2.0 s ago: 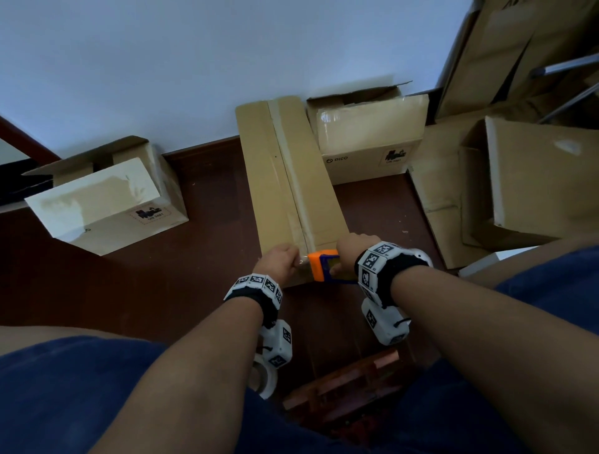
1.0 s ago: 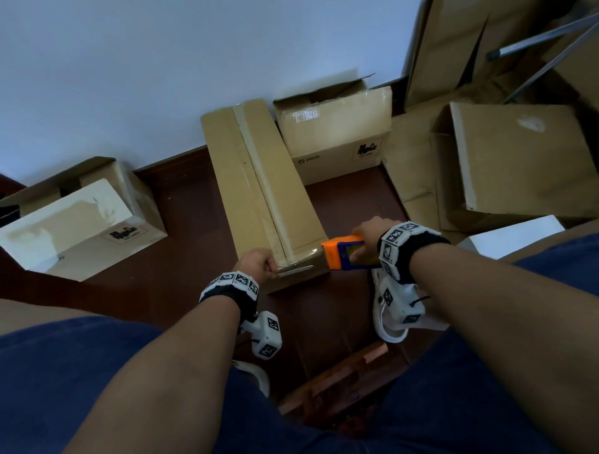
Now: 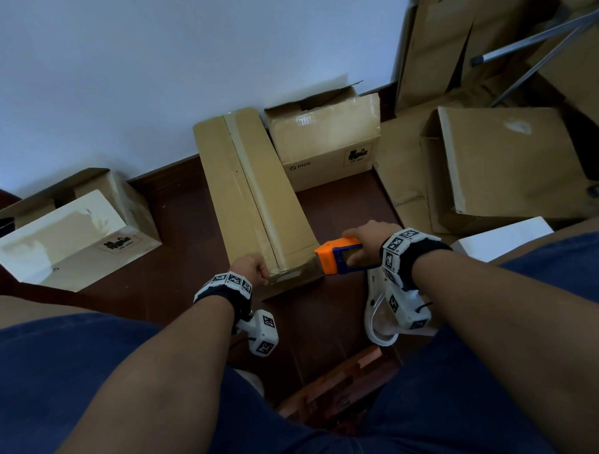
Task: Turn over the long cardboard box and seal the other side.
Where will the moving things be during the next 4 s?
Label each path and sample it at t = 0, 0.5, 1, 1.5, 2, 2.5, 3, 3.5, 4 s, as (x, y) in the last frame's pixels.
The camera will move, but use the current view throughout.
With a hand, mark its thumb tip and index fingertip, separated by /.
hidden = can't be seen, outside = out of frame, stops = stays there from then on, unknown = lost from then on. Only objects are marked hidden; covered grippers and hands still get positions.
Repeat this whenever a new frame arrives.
orange and blue tape dispenser: (340, 256) (343, 254) (340, 259) (337, 257) (338, 256) (338, 255) (369, 249) (364, 241) (350, 242)
left hand: (264, 281)/(264, 278) (264, 282)/(265, 277) (268, 281)/(264, 273) (287, 278)/(266, 271) (306, 268)/(299, 260) (307, 266)/(303, 249) (306, 267)/(300, 254) stops
right hand: (347, 262)/(344, 237) (352, 260)/(347, 235) (346, 266)/(355, 248) (342, 263)/(355, 250) (343, 263)/(356, 251) (346, 261)/(355, 241) (374, 259)/(383, 241) (371, 247)/(386, 243) (353, 244)/(362, 248)

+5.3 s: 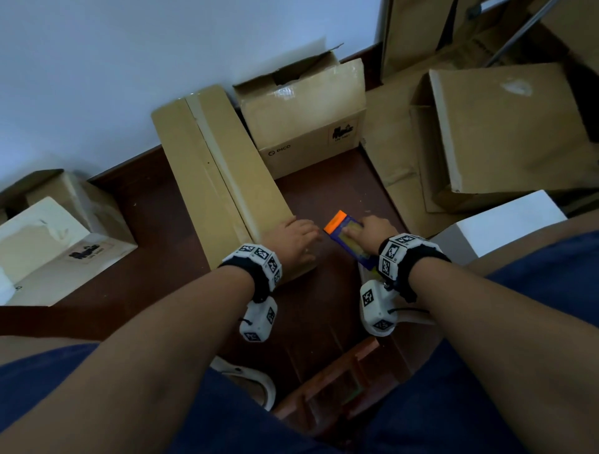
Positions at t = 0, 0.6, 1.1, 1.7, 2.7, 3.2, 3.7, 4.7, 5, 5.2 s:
orange and blue tape dispenser: (348, 237) (357, 231) (354, 233) (322, 220) (310, 217) (311, 217) (318, 218) (317, 223) stops
left hand: (316, 253)/(320, 237) (322, 250)/(313, 242) (326, 262)/(319, 243) (261, 284)/(243, 238) (259, 291)/(244, 240) (283, 275)/(246, 239) (274, 286)/(246, 238) (261, 290)/(243, 237) (232, 302)/(247, 245) (225, 307)/(242, 251)
right hand: (343, 228)/(359, 235) (352, 220)/(366, 226) (356, 228)/(358, 207) (294, 264)/(310, 251) (292, 269)/(306, 248) (308, 259)/(311, 252) (315, 248)/(303, 248) (287, 269)/(313, 251) (304, 263)/(312, 252) (278, 263)/(313, 262)

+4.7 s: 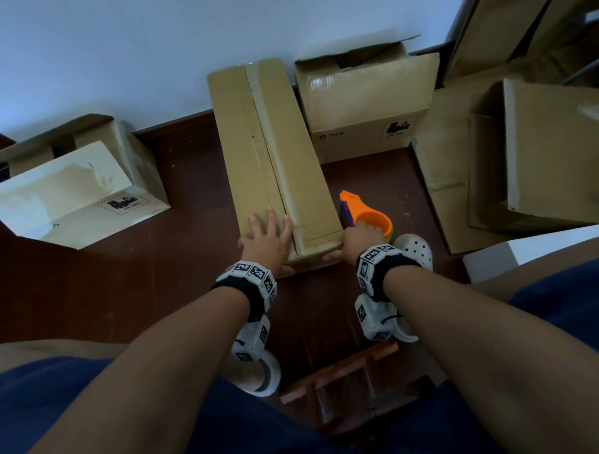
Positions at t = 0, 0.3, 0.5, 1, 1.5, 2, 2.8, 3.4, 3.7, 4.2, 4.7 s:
orange and blue tape dispenser: (362, 215) (359, 215) (361, 214) (360, 217) (358, 195) (363, 203) (363, 206) (363, 207) (363, 207) (362, 207) (354, 201)
left hand: (295, 272)/(286, 216) (265, 277)/(289, 224) (258, 281)/(283, 229) (259, 239)/(261, 206) (253, 213)/(247, 228) (243, 272)/(248, 282) (218, 247)/(223, 248) (254, 276)/(233, 274) (255, 276)/(234, 269) (235, 265)/(236, 262) (261, 221)/(243, 225)
right hand: (324, 256)/(352, 242) (341, 253)/(350, 243) (319, 248)/(352, 254) (338, 226)/(359, 245) (317, 209)/(335, 227) (313, 216)/(337, 234) (315, 226)/(340, 231) (313, 227)/(339, 232) (314, 227)/(340, 232) (310, 227)/(338, 237) (311, 225)/(329, 231)

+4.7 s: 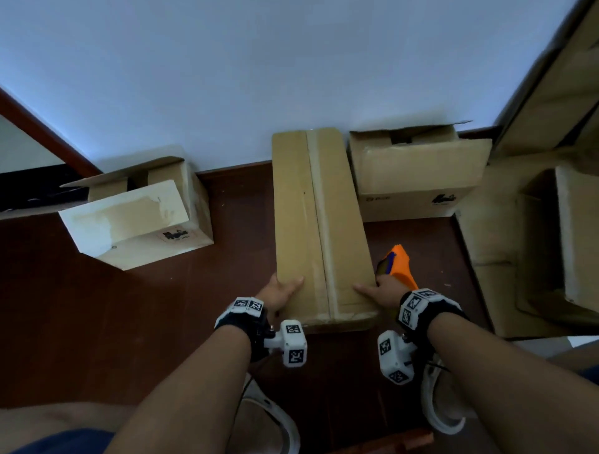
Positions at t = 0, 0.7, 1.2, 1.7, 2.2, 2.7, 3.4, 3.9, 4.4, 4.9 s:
long cardboard box: (322, 227) (349, 127) outside outside outside outside outside (594, 130) (591, 141) outside
orange and blue tape dispenser: (399, 267) (448, 254) outside outside outside outside outside outside outside outside
small brown cardboard box: (416, 174) (416, 174) (416, 174) (416, 174) (416, 174) (416, 174) (416, 174) (413, 167) (348, 188) (342, 182)
left hand: (306, 274)/(284, 273) (302, 269)/(267, 212) (595, 185)/(503, 101) outside (569, 214)/(552, 196) (546, 210)/(551, 197) (469, 183)/(476, 165) (395, 163)/(392, 153) (327, 214)/(327, 198) (584, 184)/(526, 204)
right hand: (353, 284)/(369, 293) (382, 283)/(389, 267) outside outside outside outside outside outside outside/(597, 176) outside

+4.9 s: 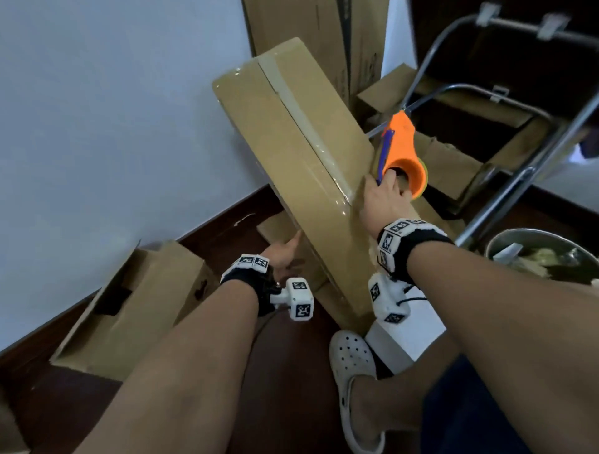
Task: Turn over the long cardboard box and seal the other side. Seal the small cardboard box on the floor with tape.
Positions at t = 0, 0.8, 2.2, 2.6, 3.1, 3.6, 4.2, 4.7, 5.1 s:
long cardboard box: (314, 168) (281, 180) (325, 215) stops
orange and blue tape dispenser: (401, 155) (389, 185) (279, 222) (224, 277) (216, 276) (212, 298) (197, 349) (198, 364) (190, 346)
small brown cardboard box: (139, 309) (139, 309) (139, 309) (139, 320) (168, 360) (183, 398) (198, 384) (199, 381) (199, 386)
left hand: (305, 223)/(296, 244) (296, 247)/(268, 233) (210, 294)/(216, 291) (122, 340)/(107, 330) (114, 415)/(127, 389) (130, 411)/(140, 353) (154, 400)/(167, 372) (156, 399)/(161, 369) (150, 408)/(168, 376)
right hand: (378, 203)/(373, 184) (352, 217)/(350, 191) (263, 234)/(267, 241) (220, 271)/(222, 251) (212, 286)/(222, 253) (207, 312)/(225, 277) (187, 335)/(203, 330) (192, 367)/(214, 367) (182, 337)/(195, 343)

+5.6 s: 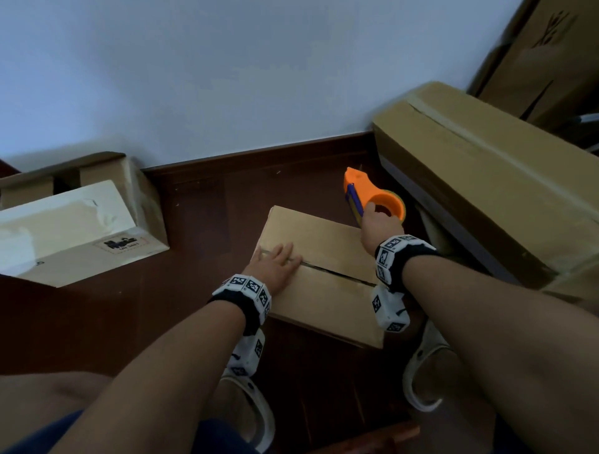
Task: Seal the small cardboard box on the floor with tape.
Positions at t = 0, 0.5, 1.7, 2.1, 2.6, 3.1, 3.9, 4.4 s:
orange and blue tape dispenser: (371, 197) (354, 210) (339, 216) (321, 250) (315, 255) (313, 256) (295, 253) (299, 255)
left hand: (287, 274)/(299, 255) (293, 322)/(299, 256) (299, 323)/(308, 250) (298, 322)/(308, 253) (298, 323)/(308, 257) (266, 271)/(254, 241) (266, 268)/(266, 248) (263, 240)/(273, 247)
right hand: (370, 226)/(368, 215) (356, 234)/(355, 232) (338, 244)/(348, 226) (318, 236)/(327, 258) (310, 245)/(321, 260) (309, 248)/(321, 261) (284, 245)/(308, 257) (289, 245)/(307, 259)

